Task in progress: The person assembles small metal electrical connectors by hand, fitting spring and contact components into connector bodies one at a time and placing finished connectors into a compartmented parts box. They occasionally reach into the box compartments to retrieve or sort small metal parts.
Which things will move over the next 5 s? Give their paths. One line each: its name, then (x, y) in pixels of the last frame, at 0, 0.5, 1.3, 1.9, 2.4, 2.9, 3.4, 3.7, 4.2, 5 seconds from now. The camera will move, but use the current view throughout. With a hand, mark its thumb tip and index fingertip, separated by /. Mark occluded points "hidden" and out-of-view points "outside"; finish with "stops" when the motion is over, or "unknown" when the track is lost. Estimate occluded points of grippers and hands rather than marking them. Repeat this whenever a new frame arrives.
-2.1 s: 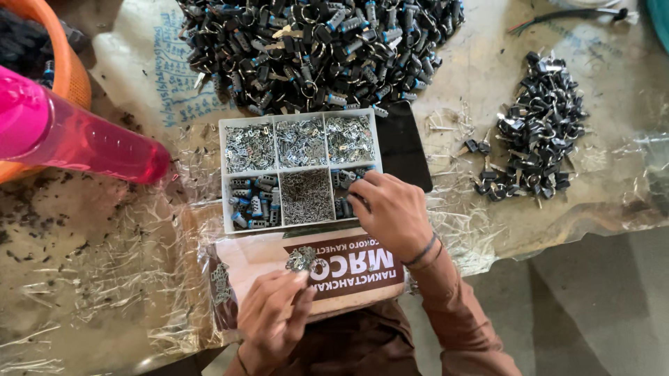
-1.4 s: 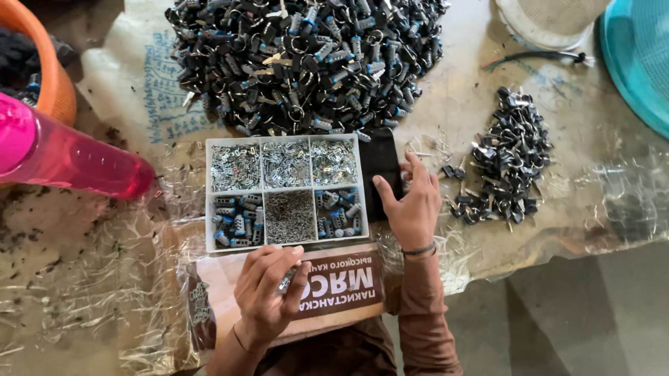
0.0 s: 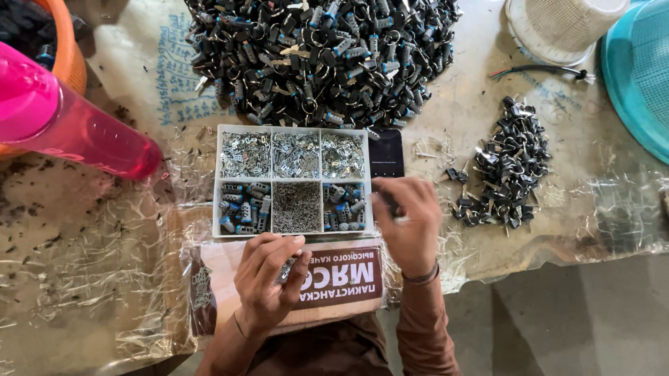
grey lock cylinder with blue end: hidden hidden (284, 206) (288, 209) (292, 212) (293, 216) (297, 218) stops
left hand: (308, 252)/(298, 241) (312, 256)/(303, 237) (289, 219)/(277, 193) (293, 224)/(276, 201) (296, 227)/(284, 201) (299, 229)/(284, 204) (299, 230)/(288, 205) stops
right hand: (375, 196)/(380, 183) (336, 210)/(342, 205) (301, 201)/(307, 190) (313, 204)/(310, 205) (308, 205)/(303, 207) (313, 208)/(309, 212) (314, 210)/(312, 214) (312, 209)/(315, 214) (314, 214)/(309, 215) (315, 217)/(317, 212)

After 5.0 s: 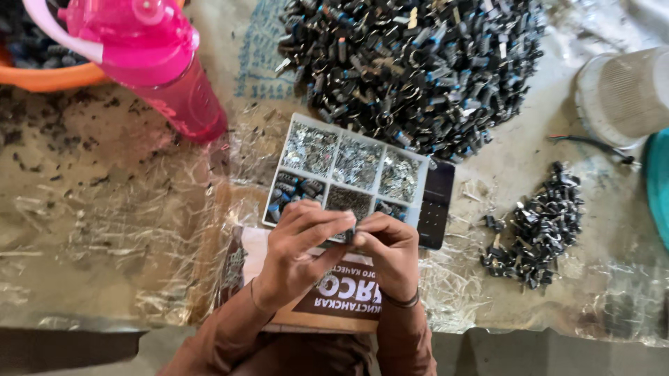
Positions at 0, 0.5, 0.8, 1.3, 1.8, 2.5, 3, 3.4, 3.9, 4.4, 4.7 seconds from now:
grey lock cylinder with blue end: (349, 232) (341, 220) (341, 223) (343, 227) (343, 229) (343, 224) stops
left hand: (346, 246)/(349, 219) (342, 235)/(340, 205) (340, 236)/(338, 208) (342, 241)/(343, 212) (344, 242)/(343, 214) (343, 237)/(340, 208) (342, 239)/(343, 212) (343, 239)/(337, 209) (344, 237)/(338, 212) (340, 235)/(333, 212) (338, 235)/(330, 212)
right hand: (359, 231)/(361, 226) (361, 202)/(366, 197) (365, 224)/(362, 217) (355, 226)/(355, 222) (360, 215)/(368, 208) (355, 222)/(353, 217) (356, 224)/(357, 218) (360, 229)/(362, 220) (355, 232)/(361, 222) (345, 200)/(353, 197) (350, 198)/(357, 197)

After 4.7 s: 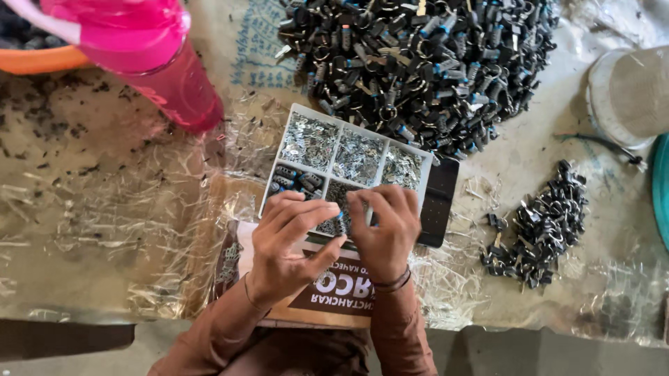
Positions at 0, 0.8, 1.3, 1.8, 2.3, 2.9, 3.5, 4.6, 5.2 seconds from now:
grey lock cylinder with blue end: (341, 223) (320, 247) (326, 242) (313, 257) (374, 336) (269, 292) (320, 333) (316, 328) (319, 327)
pair of black-headed keys: hidden hidden (515, 260) (429, 282) stops
left hand: (339, 234)/(331, 210) (327, 262)/(314, 227) (330, 253)/(321, 225) (315, 268)/(303, 244) (365, 343)/(374, 322) (279, 303)/(265, 278) (322, 345)/(319, 319) (314, 341)/(317, 314) (319, 340)/(322, 313)
right hand: (352, 195)/(358, 194) (503, 229)/(519, 216) (509, 265)/(516, 261) (433, 272)/(436, 265) (365, 344)/(367, 331) (325, 322)/(343, 299) (327, 322)/(333, 317) (325, 323)/(335, 309) (323, 323)/(329, 312)

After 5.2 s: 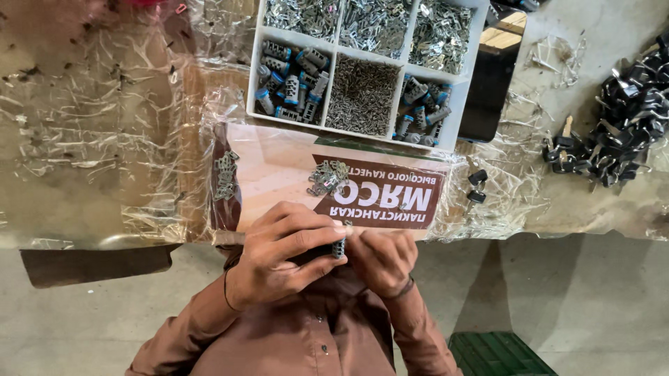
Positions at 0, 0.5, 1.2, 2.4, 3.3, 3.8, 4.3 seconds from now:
grey lock cylinder with blue end: (339, 245) (343, 249) (350, 251) (357, 264) (337, 253) (356, 260) (355, 260)
left hand: (340, 259)/(340, 230) (344, 263)/(346, 233) (345, 265)/(350, 238) (345, 272)/(360, 249) (336, 268)/(336, 239) (348, 274)/(355, 245) (344, 269)/(355, 244)
right hand: (347, 240)/(352, 229) (350, 240)/(357, 223) (376, 257)/(383, 253) (366, 257)/(370, 258) (360, 249)/(362, 239) (372, 262)/(381, 263) (369, 259)/(372, 262)

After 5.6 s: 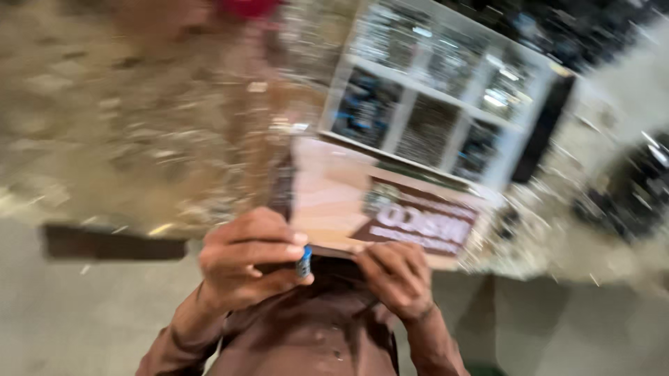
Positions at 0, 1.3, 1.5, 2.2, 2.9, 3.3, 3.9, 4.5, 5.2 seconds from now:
grey lock cylinder with blue end: (304, 262) (396, 280) (391, 277) (378, 257) (377, 261) (374, 259) (370, 252) stops
pinch of small metal wafers: hidden hidden hidden (492, 75) (477, 220) (447, 225) stops
left hand: (310, 277)/(299, 248) (388, 287)/(402, 266) (378, 290)/(391, 265) (372, 272)/(380, 244) (372, 276)/(380, 248) (368, 274)/(377, 246) (366, 269)/(373, 239) stops
right hand: (357, 260)/(357, 246) (400, 282)/(407, 260) (408, 258)/(410, 245) (485, 75)/(494, 64) (480, 215)/(485, 206) (454, 230)/(467, 217) (510, 127)/(552, 126) (531, 139)/(550, 135) (542, 147)/(560, 128)

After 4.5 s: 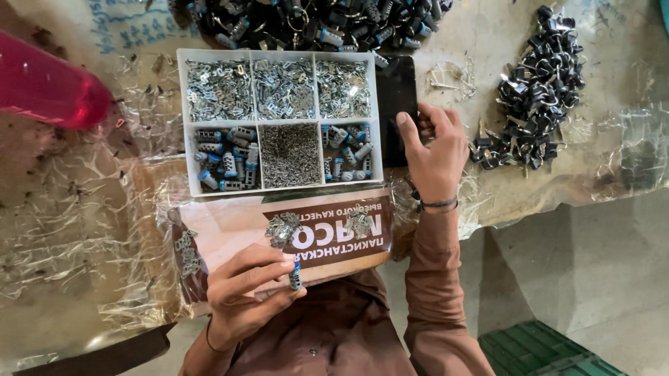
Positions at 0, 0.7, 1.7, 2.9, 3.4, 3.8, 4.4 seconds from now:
grey lock cylinder with blue end: (295, 276) (297, 275) (298, 275) (297, 274) (298, 276) (328, 296) (335, 289)
left hand: (300, 291)/(289, 262) (301, 291)/(291, 261) (302, 291)/(292, 261) (301, 291)/(292, 261) (300, 293)/(292, 262) (330, 309)/(322, 286) (336, 301)/(328, 277)
right hand: (402, 116)/(419, 106) (414, 119)/(419, 98) (426, 122)/(418, 99) (432, 121)/(426, 96) (437, 227)/(423, 216) (335, 301)/(333, 274) (364, 294)/(343, 265)

